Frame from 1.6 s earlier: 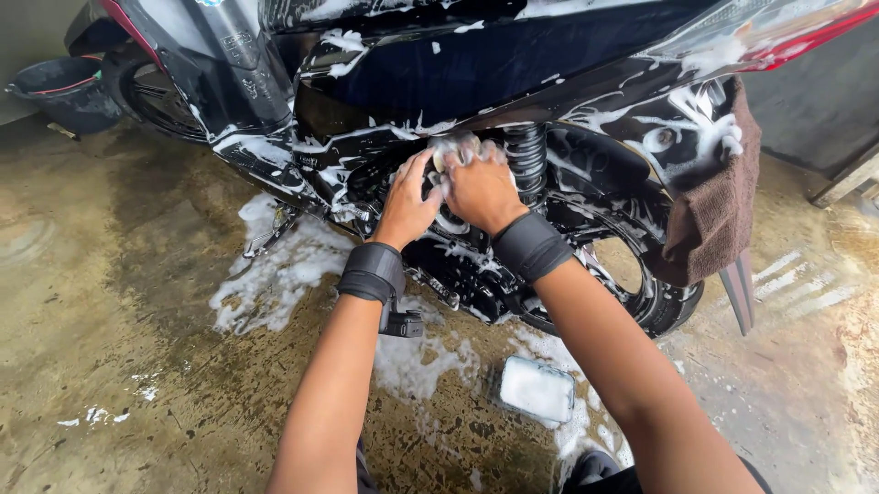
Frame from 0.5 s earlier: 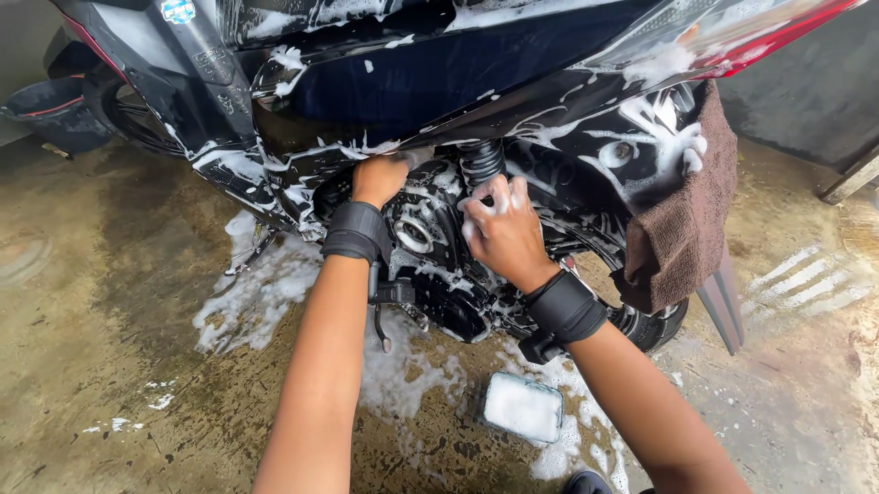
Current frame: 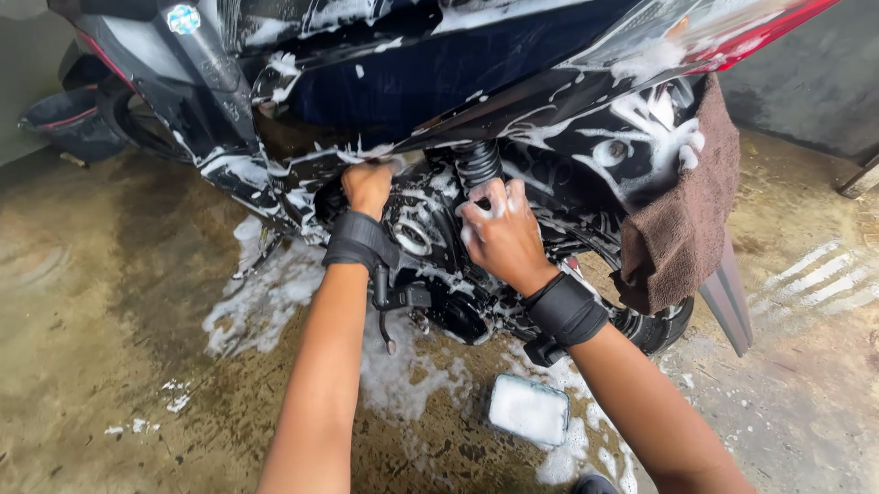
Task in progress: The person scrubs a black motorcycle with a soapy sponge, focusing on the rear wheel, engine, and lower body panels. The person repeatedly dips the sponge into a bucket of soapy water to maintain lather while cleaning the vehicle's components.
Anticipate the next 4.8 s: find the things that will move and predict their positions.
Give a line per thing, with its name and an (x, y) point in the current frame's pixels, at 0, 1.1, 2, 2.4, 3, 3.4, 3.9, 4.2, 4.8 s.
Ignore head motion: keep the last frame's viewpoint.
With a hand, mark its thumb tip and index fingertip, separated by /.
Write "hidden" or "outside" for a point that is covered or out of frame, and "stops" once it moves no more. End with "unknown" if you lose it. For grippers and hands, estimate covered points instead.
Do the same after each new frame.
yellow soapy sponge: (391, 165) (394, 161) hidden hidden (389, 156) (388, 155) (441, 165) (443, 189) (420, 172)
left hand: (399, 161)/(384, 159) (397, 162)/(379, 165) (422, 141)/(415, 130) (432, 142)/(433, 145) (390, 155)/(384, 148) (389, 153)/(377, 150) (433, 176)/(435, 167) (429, 214)/(433, 206) (412, 198)/(398, 163)
right hand: (471, 226)/(465, 215) (475, 224)/(473, 213) (476, 226)/(472, 214) (473, 225)/(471, 212) (478, 225)/(475, 211) (477, 227)/(475, 213) (478, 223)/(474, 210) (470, 228)/(474, 183) (420, 210)/(427, 166)

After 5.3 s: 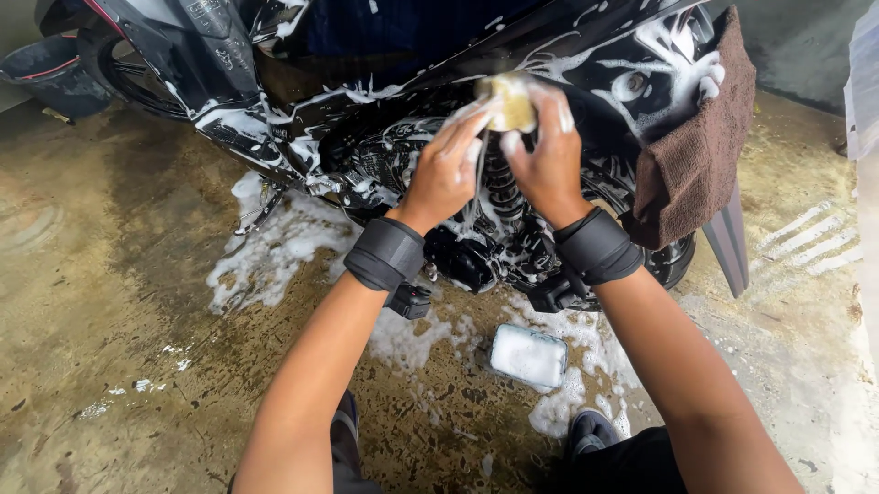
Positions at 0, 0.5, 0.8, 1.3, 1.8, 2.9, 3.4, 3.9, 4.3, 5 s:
yellow soapy sponge: (510, 104) (520, 139) (496, 174) (468, 162) (473, 150) (484, 201) (495, 241) (487, 217) (472, 236) (457, 231)
left hand: (472, 141)/(489, 105) (465, 169)/(487, 156) (453, 179)/(466, 157) (449, 193)/(445, 168) (456, 159)/(456, 145) (468, 207)/(473, 205) (475, 248)/(477, 238) (455, 232)/(458, 219) (458, 255)/(454, 226) (444, 263)/(431, 232)
right hand: (510, 129)/(529, 90) (526, 167)/(541, 144) (506, 205)/(517, 174) (475, 187)/(481, 165) (461, 185)/(478, 176) (481, 233)/(491, 224) (492, 266)/(499, 255) (484, 247)/(489, 230) (473, 265)/(474, 240) (463, 259)/(461, 244)

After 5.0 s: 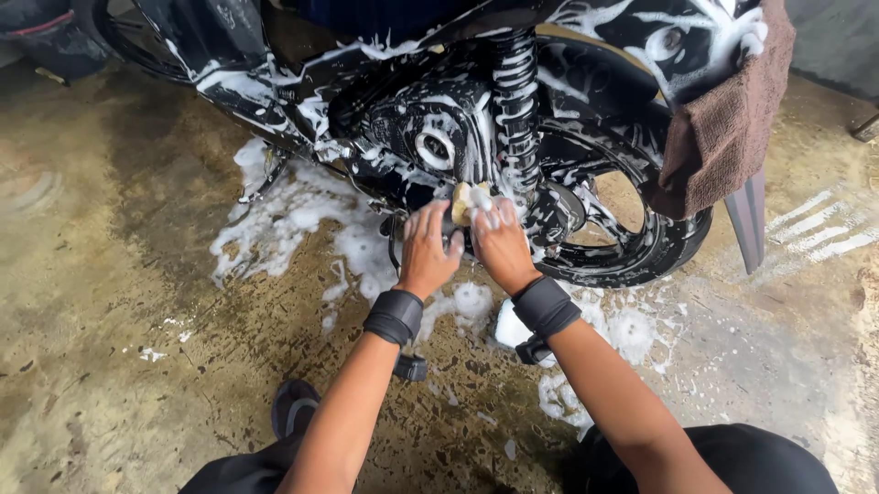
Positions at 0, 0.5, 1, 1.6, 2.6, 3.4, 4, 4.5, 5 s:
yellow soapy sponge: (471, 202) (486, 207) (434, 195) (348, 177) (392, 197) (396, 226) (440, 248) (481, 256) (528, 209)
left hand: (457, 234)/(444, 201) (479, 229)/(480, 193) (412, 206)/(435, 178) (346, 193)/(342, 188) (379, 210)/(379, 186) (400, 228)/(402, 226) (441, 256)/(430, 238) (463, 264)/(466, 253) (506, 232)/(505, 208)
right hand: (476, 231)/(474, 215) (493, 233)/(492, 211) (483, 245)/(475, 226) (474, 238)/(475, 231) (478, 238)/(478, 230) (480, 239)/(480, 229) (500, 263)/(496, 253) (486, 285)/(494, 249) (521, 237)/(527, 215)

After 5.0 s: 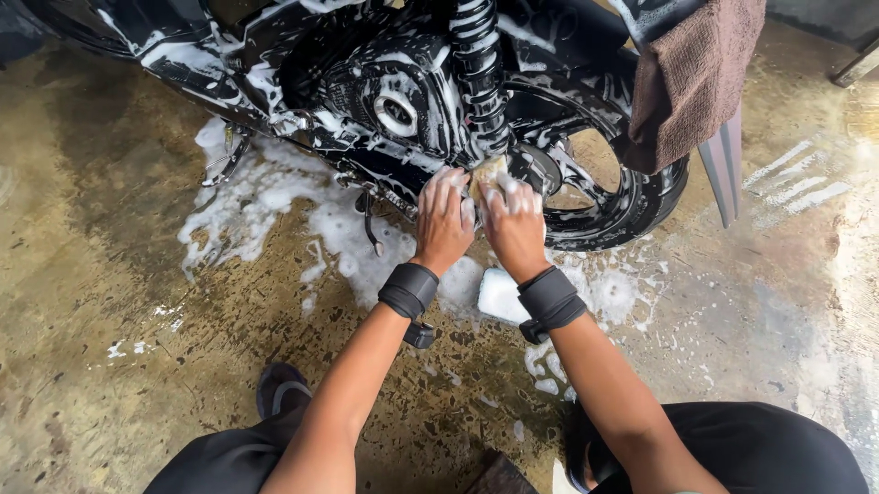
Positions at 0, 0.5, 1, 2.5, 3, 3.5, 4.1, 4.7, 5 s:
yellow soapy sponge: (489, 176) (494, 177) (550, 153) (533, 158) (523, 150) (536, 163) (547, 152) (576, 165) (562, 145)
left hand: (466, 201)/(464, 176) (473, 217)/(476, 182) (503, 212)/(509, 170) (502, 207)/(505, 172) (497, 204)/(500, 188) (498, 205)/(505, 192) (499, 208)/(509, 175) (503, 210)/(513, 172) (505, 211)/(513, 172)
right hand: (483, 205)/(487, 182) (495, 217)/(490, 182) (554, 172)/(547, 142) (518, 184)/(521, 143) (513, 188)/(510, 152) (529, 183)/(524, 170) (538, 169)/(540, 154) (571, 183)/(570, 164) (555, 173)/(545, 152)

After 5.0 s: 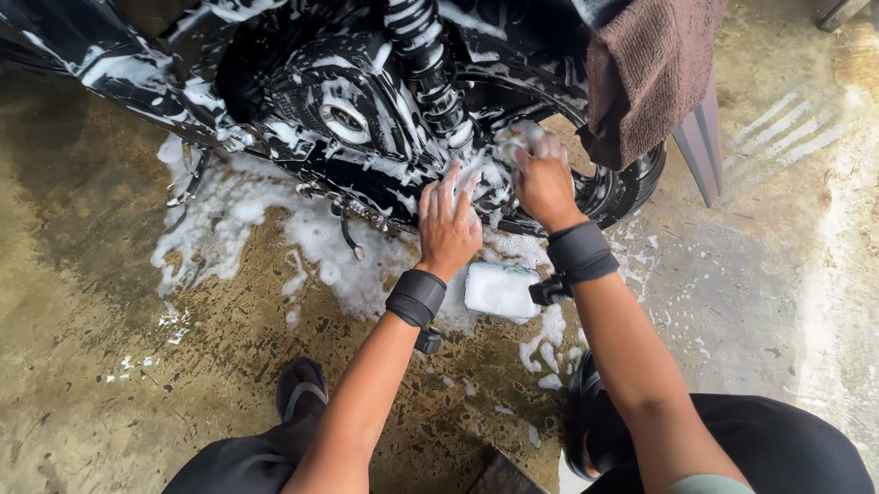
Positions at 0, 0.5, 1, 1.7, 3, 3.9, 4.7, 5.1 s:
yellow soapy sponge: (521, 141) (539, 158) (516, 128) (533, 151) (486, 181) (507, 187) (487, 242) (502, 266)
left hand: (468, 215)/(471, 175) (467, 214)/(467, 179) (470, 214)/(471, 178) (468, 215)/(472, 174) (464, 232)/(469, 206) (457, 236)/(469, 214) (459, 270)/(460, 258) (468, 286)/(468, 269)
right hand: (517, 171)/(504, 150) (525, 184)/(527, 167) (501, 159)/(497, 136) (527, 171)/(531, 156) (484, 214)/(476, 197) (496, 214)/(500, 194) (479, 260)/(481, 244) (491, 281)/(496, 261)

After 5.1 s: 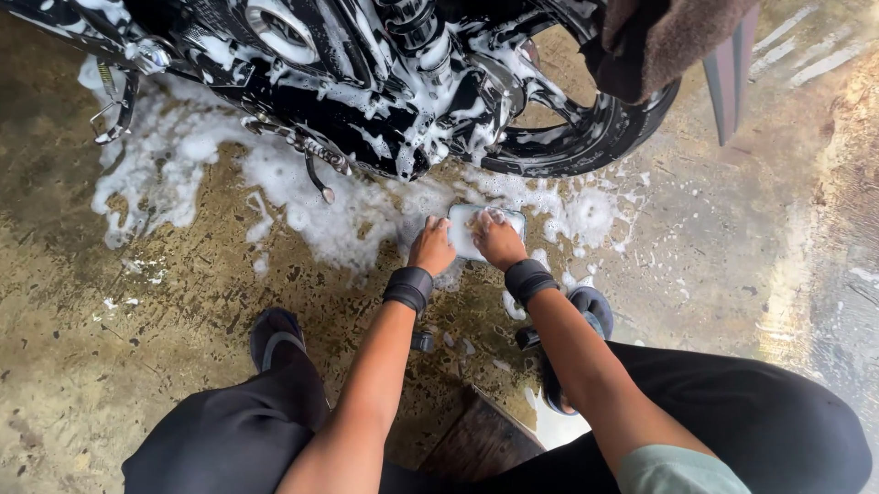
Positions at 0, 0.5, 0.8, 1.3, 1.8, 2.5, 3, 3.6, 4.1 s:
yellow soapy sponge: (486, 220) (465, 225) (426, 240) (364, 250) (223, 155) outside outside outside outside
small rectangular tub of soapy water: (485, 232) (474, 226) (433, 240) (359, 258) (289, 260) stops
left hand: (450, 242)/(449, 224) (431, 233)/(439, 217) (392, 250)/(398, 230) (326, 272)/(320, 253) (218, 215)/(201, 181) outside outside (98, 24)/outside (92, 8)/outside
right hand: (474, 236)/(480, 214) (459, 244)/(451, 225) (423, 260)/(413, 242) (363, 274)/(355, 258) (218, 176)/(219, 131) outside outside outside outside

